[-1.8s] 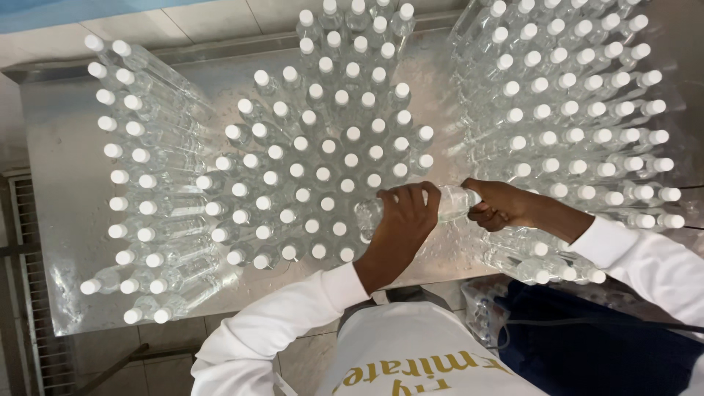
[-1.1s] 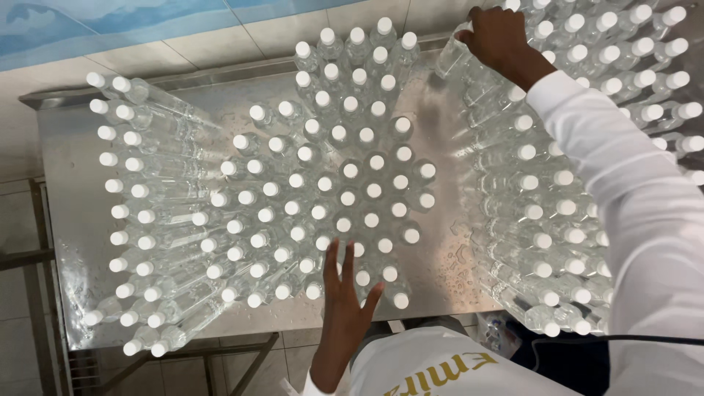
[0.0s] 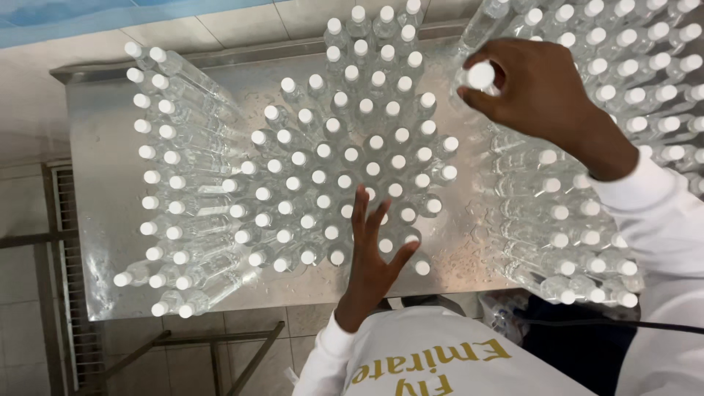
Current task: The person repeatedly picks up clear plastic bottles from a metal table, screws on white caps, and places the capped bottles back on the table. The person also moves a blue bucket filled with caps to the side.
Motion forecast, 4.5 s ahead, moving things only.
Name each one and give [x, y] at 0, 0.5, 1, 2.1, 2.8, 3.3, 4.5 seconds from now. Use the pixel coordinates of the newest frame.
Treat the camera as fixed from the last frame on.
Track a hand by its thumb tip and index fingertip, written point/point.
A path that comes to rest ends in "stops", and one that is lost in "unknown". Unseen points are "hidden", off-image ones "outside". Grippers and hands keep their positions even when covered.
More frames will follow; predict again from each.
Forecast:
clear bottle with white cap: [470, 84] [391, 244] [386, 252] [394, 291] [410, 280] [404, 300] [485, 155]
left hand: [416, 245]/[388, 200] [408, 242]/[403, 228] [401, 251]/[400, 240] [396, 329]/[405, 284] [404, 320]/[406, 273] [398, 345]/[402, 306] [463, 173]/[480, 125]
right hand: [458, 91]/[468, 70] [445, 160]/[433, 154] [419, 196]/[415, 187] [440, 264]/[453, 256] [448, 240]/[477, 273] [458, 282]/[457, 275] [540, 135]/[523, 132]

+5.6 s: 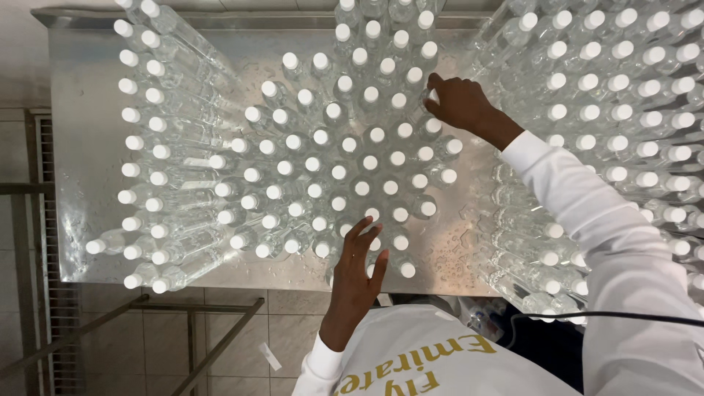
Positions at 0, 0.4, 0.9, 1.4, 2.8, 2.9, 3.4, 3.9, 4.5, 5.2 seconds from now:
clear bottle with white cap: [427, 108] [445, 146] [374, 259] [372, 258] [384, 274] [384, 279] [392, 281] [404, 310] [491, 182] [503, 73]
left hand: [386, 251]/[381, 226] [401, 264]/[382, 214] [391, 257]/[393, 240] [387, 248]/[393, 239] [382, 290]/[390, 247] [383, 304]/[390, 255] [390, 306]/[398, 255] [391, 341]/[423, 299] [470, 185]/[503, 152] [358, 243]/[336, 205]
right hand: [428, 102]/[435, 91] [460, 149]/[461, 123] [423, 188]/[419, 173] [436, 213]/[429, 207] [437, 255]/[455, 277] [434, 276]/[440, 239] [438, 267]/[452, 282] [458, 309]/[474, 305] [549, 177]/[534, 166] [507, 57]/[529, 47]

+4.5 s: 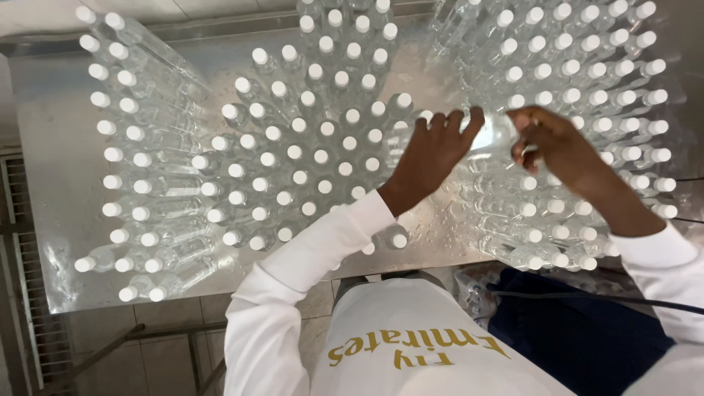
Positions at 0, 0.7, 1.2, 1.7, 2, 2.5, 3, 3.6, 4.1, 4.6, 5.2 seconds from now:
clear bottle with white cap: [468, 139] [463, 46] [461, 52] hidden hidden hidden hidden hidden hidden hidden hidden
clear bottle with white cap: [397, 113] [397, 113] [405, 108] [429, 93] [397, 198] [370, 222] [371, 219] [369, 263] [385, 260] [393, 251] [393, 289]
left hand: [449, 148]/[474, 108] [353, 216]/[327, 183] [374, 238]/[358, 201] [370, 246]/[355, 207] [407, 234]/[376, 164] [382, 221]/[391, 212] [384, 221]/[392, 211] [376, 293]/[390, 262] [383, 295]/[389, 258] [391, 284]/[390, 240] [382, 315]/[396, 306]
right hand: [519, 124]/[504, 118] [466, 31]/[484, 19] [405, 99]/[410, 90] [434, 94]/[448, 75] [424, 172]/[423, 158] [440, 169]/[441, 164] [425, 179]/[425, 174] [419, 245]/[423, 222] [432, 257]/[426, 223] [438, 239]/[443, 228] [438, 292]/[447, 260]

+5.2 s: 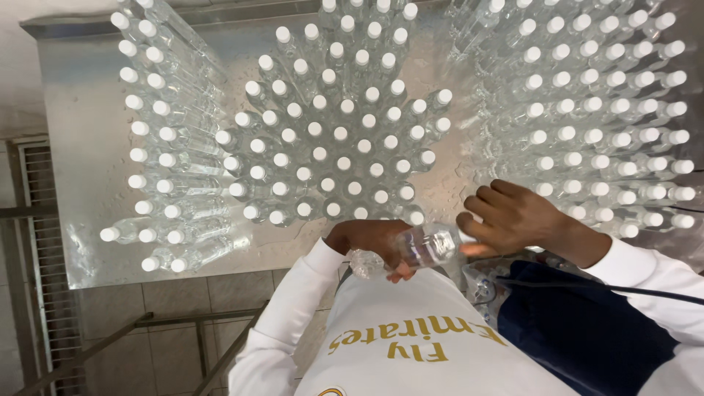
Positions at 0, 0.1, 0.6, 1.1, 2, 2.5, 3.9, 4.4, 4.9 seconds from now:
clear bottle with white cap: [416, 249] [420, 254] [451, 167] [492, 46] [481, 48] hidden hidden hidden hidden
clear bottle with white cap: [435, 108] [435, 108] [435, 108] [435, 108] [444, 92] [416, 160] [393, 206] [411, 206] [420, 213]
left hand: [404, 274]/[418, 267] [407, 277]/[418, 276] [444, 160]/[453, 149] [446, 123]/[422, 73] [398, 213]/[382, 178] [433, 193]/[405, 136] [405, 231]/[410, 196] [415, 239]/[408, 194] [418, 240]/[413, 199]
right hand: [461, 249]/[470, 220] [472, 256]/[479, 230] [487, 147]/[500, 170] [499, 30]/[524, 38] [442, 88]/[449, 81] [432, 123]/[431, 120] [447, 185]/[423, 155] [455, 174]/[481, 201] [458, 188]/[484, 214]

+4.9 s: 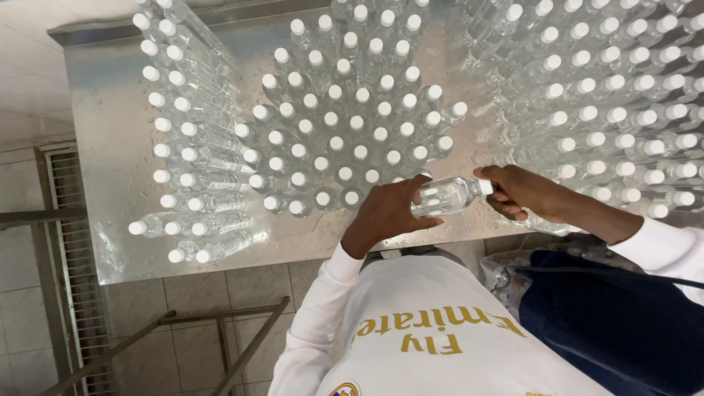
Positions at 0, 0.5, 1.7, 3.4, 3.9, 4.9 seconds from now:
clear bottle with white cap: [438, 198] [432, 235] [505, 58] [498, 64] stops
clear bottle with white cap: hidden hidden hidden outside [428, 146] [398, 180]
left hand: [437, 224]/[430, 185] [427, 259]/[440, 248] [456, 102]/[436, 57] [389, 179]/[376, 152] [444, 169]/[442, 144] [412, 182]/[411, 176]
right hand: [476, 171]/[504, 196] [485, 252]/[497, 212] [514, 49]/[524, 37] outside [436, 79]/[430, 92] [456, 138]/[450, 142]

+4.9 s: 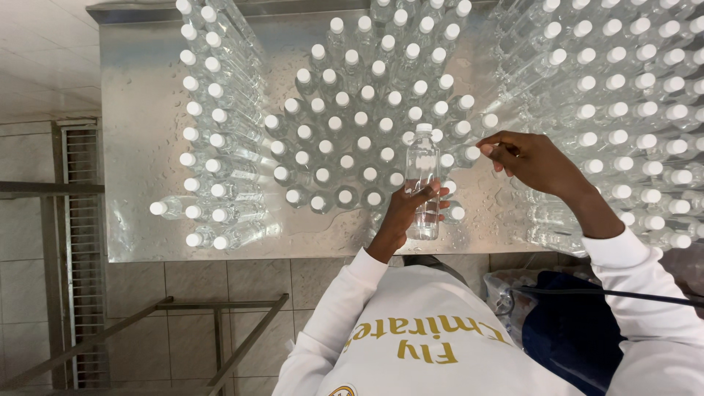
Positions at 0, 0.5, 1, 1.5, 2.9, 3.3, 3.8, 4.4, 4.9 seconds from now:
clear bottle with white cap: [422, 184] [439, 194] [419, 182] [432, 202] [536, 193] [538, 114] [530, 104] hidden hidden
clear bottle with white cap: [476, 131] [476, 131] [476, 131] [476, 131] [476, 131] [476, 131] [476, 131] [514, 125] [462, 201]
left hand: [437, 186]/[434, 181] [452, 222]/[452, 189] [429, 187]/[434, 183] [438, 226]/[441, 208] [511, 191]/[535, 169] [511, 167]/[499, 106] [446, 195]/[424, 160] [465, 205]/[452, 165] [482, 221]/[459, 171]
right hand: [486, 147]/[478, 151] [497, 168]/[476, 140] [497, 180]/[481, 138] [486, 172]/[468, 147] [583, 170]/[574, 183] [556, 101]/[567, 92] [508, 106]/[517, 91] [530, 120]/[536, 102] [473, 212]/[468, 175]

